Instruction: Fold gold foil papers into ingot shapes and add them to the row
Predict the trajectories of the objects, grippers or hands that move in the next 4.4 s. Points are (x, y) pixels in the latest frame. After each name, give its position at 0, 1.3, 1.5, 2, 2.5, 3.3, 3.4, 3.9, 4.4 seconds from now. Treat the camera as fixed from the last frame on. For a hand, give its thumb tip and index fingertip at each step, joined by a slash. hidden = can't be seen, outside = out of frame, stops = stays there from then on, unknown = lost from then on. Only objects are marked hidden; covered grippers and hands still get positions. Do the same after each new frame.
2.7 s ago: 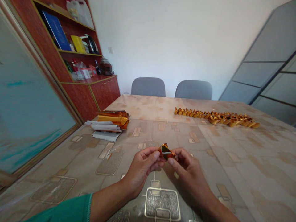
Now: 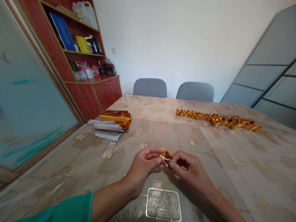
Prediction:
left hand: (167, 159)/(162, 154) (165, 158)/(159, 154) (164, 157)/(159, 154) (164, 155)/(160, 153) (162, 151)/(161, 151) (166, 155)/(162, 157) (166, 156)/(163, 158) (167, 159)/(163, 157) (167, 159)/(162, 157)
right hand: (170, 162)/(173, 169) (170, 164)/(170, 160) (173, 161)/(169, 160) (177, 159)/(173, 158) (177, 162)/(170, 160) (170, 163)/(174, 170) (171, 162)/(176, 169) (172, 160)/(175, 169) (172, 159)/(175, 167)

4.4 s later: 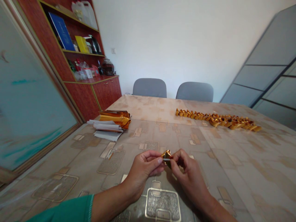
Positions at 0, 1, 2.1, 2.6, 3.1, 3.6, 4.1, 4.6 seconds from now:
folded gold foil ingot: (167, 157) (167, 159) (166, 161) (168, 160) (169, 156) (168, 157) (169, 157) (172, 167)
left hand: (167, 159)/(161, 157) (167, 160)/(161, 160) (167, 161)/(160, 160) (168, 161)/(161, 159) (168, 157)/(164, 160) (168, 156)/(163, 159) (170, 158)/(166, 161) (170, 161)/(165, 163)
right hand: (172, 159)/(174, 167) (171, 160)/(175, 169) (166, 164)/(171, 169) (166, 161)/(171, 168) (169, 158)/(173, 166) (168, 159)/(170, 168) (168, 159)/(171, 168) (175, 158)/(169, 167)

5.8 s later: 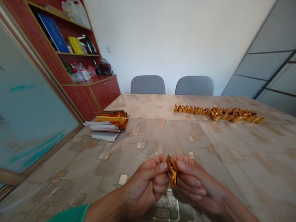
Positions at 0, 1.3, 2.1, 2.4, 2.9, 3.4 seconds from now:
folded gold foil ingot: (172, 171) (166, 167) (168, 157) (168, 159) (169, 170) (167, 168)
left hand: (169, 166)/(168, 164) (170, 166)/(163, 162) (171, 165)/(162, 161) (167, 166)/(164, 157) (164, 164)/(167, 154) (170, 161)/(167, 156)
right hand: (175, 163)/(174, 171) (171, 160)/(180, 177) (177, 158)/(174, 165) (174, 166)/(165, 160) (172, 163)/(164, 164) (172, 160)/(163, 162)

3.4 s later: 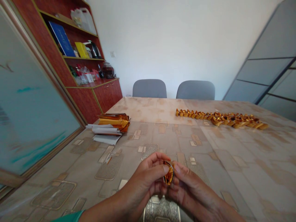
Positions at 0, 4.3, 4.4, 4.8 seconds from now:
left hand: (172, 167)/(168, 161) (102, 113)/(109, 115) unknown
right hand: (174, 166)/(165, 168) (141, 139)/(137, 136) (142, 139)/(137, 136) (137, 128)/(128, 121)

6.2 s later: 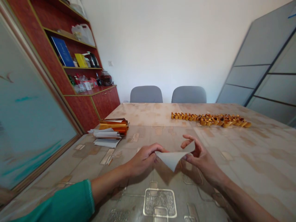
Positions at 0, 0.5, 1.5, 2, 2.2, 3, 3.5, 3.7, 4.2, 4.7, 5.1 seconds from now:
gold foil sheet with white back: (173, 158) (188, 184) (180, 179) (181, 179) (181, 179) (180, 181) (179, 181) (179, 181) (184, 179) (183, 180) (180, 180)
left hand: (160, 154)/(165, 156) (174, 187)/(179, 183) (161, 180)/(164, 169) (163, 176)/(162, 179) (161, 177)/(161, 179) (162, 177)/(159, 183) (160, 177)/(158, 182) (161, 177)/(165, 174) (182, 197)/(190, 192) (174, 197)/(186, 195) (153, 191)/(169, 192)
right hand: (182, 153)/(184, 144) (201, 199)/(198, 209) (195, 181)/(199, 186) (197, 175)/(199, 183) (196, 174)/(200, 186) (195, 175)/(200, 186) (195, 174)/(200, 186) (195, 174)/(200, 186) (200, 180)/(198, 172) (200, 215)/(191, 193) (198, 214)/(189, 193)

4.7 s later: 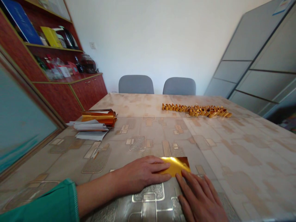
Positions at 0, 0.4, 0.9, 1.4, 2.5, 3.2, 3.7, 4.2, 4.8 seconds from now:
gold foil sheet with white back: (172, 166) (168, 167) (179, 184) (172, 185) (176, 176) (174, 176) (176, 174) stops
left hand: (162, 183)/(174, 180) (143, 180)/(158, 178) outside/(165, 198) outside/(162, 201) (157, 190)/(157, 187) (158, 192)/(158, 192) (157, 176)/(158, 171) (158, 174)/(159, 168) (160, 171)/(157, 173)
right hand: (185, 195)/(178, 177) (183, 195)/(177, 177) (163, 206)/(161, 179) (196, 211)/(190, 182) (163, 185)/(163, 192) (166, 187)/(163, 193) (169, 181)/(167, 189) (172, 180)/(170, 186) (171, 179)/(169, 181)

